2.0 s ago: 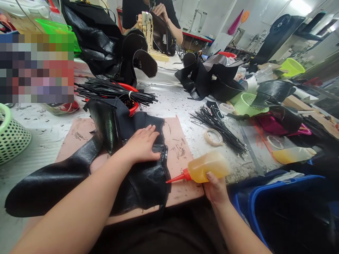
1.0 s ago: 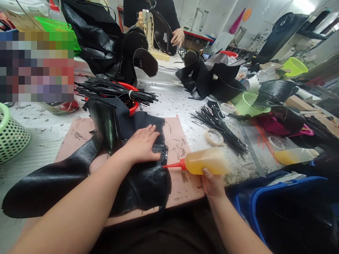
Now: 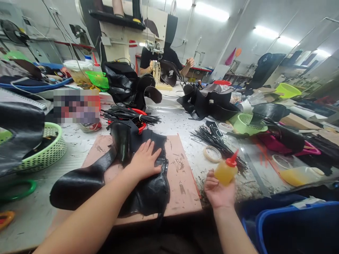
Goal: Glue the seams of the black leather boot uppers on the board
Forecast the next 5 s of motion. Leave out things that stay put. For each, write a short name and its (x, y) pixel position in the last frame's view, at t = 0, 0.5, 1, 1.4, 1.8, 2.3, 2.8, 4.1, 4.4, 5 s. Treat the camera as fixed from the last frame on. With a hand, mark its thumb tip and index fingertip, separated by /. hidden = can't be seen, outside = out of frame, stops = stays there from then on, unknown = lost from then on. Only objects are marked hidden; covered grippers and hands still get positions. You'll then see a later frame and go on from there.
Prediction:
glue bottle with red nozzle: (226, 171) (230, 180) (230, 180) (230, 180) (230, 180) (230, 180) (230, 180) (236, 172) (221, 156) (213, 145)
black leather boot upper: (122, 161) (127, 166) (127, 203) (122, 205) (120, 219) (110, 198) (136, 162) (136, 172) (134, 172) (133, 169)
left hand: (161, 166)/(159, 150) (148, 181)/(158, 179) (130, 199)/(134, 206) outside/(10, 253) outside (83, 130)/(95, 133) (160, 194)/(161, 171) (166, 165)/(166, 156) (167, 177)/(167, 154) (167, 182)/(165, 151)
right hand: (230, 172)/(215, 171) (199, 167)/(189, 171) (137, 151)/(126, 135) (131, 164)/(129, 152) (131, 165)/(123, 168) (156, 179)/(152, 153) (170, 158)/(171, 141) (212, 173)/(209, 173) (220, 163)/(218, 150) (217, 143)/(214, 141)

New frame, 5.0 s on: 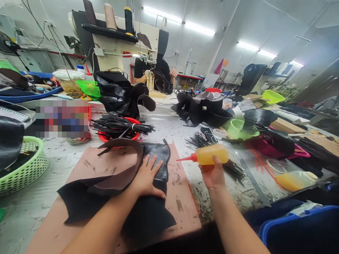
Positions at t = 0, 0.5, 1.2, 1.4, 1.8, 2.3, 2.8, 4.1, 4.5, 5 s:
glue bottle with red nozzle: (210, 155) (205, 151) (193, 148) (193, 148) (192, 148) (192, 153) (192, 153) (197, 174) (202, 185) (200, 177)
left hand: (163, 198)/(161, 162) (157, 210)/(160, 172) unknown
right hand: (214, 153)/(210, 150) (203, 152)/(206, 147) (190, 151)/(195, 148) (190, 151)/(195, 147) (189, 153)/(196, 146) (186, 158)/(197, 149) (186, 159)/(197, 150) (191, 181)/(203, 166) (193, 193)/(203, 177) (198, 188)/(204, 170)

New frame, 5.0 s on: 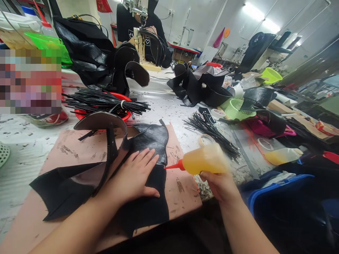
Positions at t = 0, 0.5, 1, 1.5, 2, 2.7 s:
glue bottle with red nozzle: (204, 160) (208, 165) (207, 166) (209, 177) (216, 190) (234, 188)
right hand: (201, 172)/(206, 152) (207, 169)/(207, 152) (204, 171)/(204, 155) (206, 183)/(205, 171) (214, 198)/(213, 182) (247, 182)/(227, 175)

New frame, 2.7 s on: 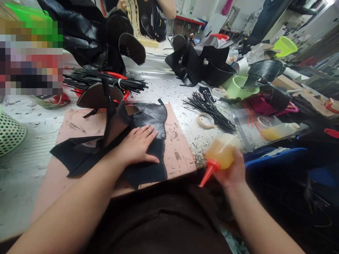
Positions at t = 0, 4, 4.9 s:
glue bottle with red nozzle: (221, 153) (204, 133) (204, 133)
black leather boot upper: (118, 141) (306, 73) (306, 73)
right hand: (232, 146)/(217, 144) (262, 157)/(256, 150) outside

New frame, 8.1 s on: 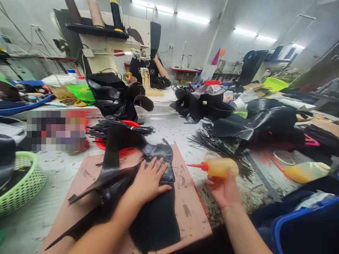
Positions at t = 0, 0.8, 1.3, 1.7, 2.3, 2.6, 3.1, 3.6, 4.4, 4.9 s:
glue bottle with red nozzle: (220, 168) (198, 147) (198, 148) (198, 157) (198, 158) (198, 161) (201, 170) (209, 188) (210, 178) (210, 178)
right hand: (225, 164)/(216, 163) (195, 149)/(198, 147) (194, 153)/(198, 147) (193, 165)/(202, 151) (193, 166)/(201, 151) (194, 173)/(201, 153) (198, 182)/(203, 159) (208, 203)/(208, 174) (210, 182)/(209, 166) (206, 184)/(208, 168)

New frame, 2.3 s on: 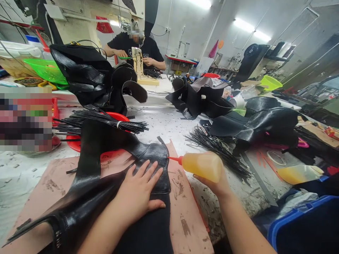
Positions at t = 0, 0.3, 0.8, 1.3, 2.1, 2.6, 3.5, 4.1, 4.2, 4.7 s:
glue bottle with red nozzle: (201, 166) (202, 170) (206, 183) (216, 206) (217, 193) (214, 190) (221, 215) (232, 236) (234, 243) (249, 220)
right hand: (194, 175)/(205, 156) (196, 182)/(204, 159) (201, 196)/(208, 168) (213, 224)/(214, 187) (218, 200)/(212, 175) (210, 199)/(210, 175) (218, 227)/(212, 202) (234, 249)/(223, 222) outside/(226, 230) (260, 217)/(233, 217)

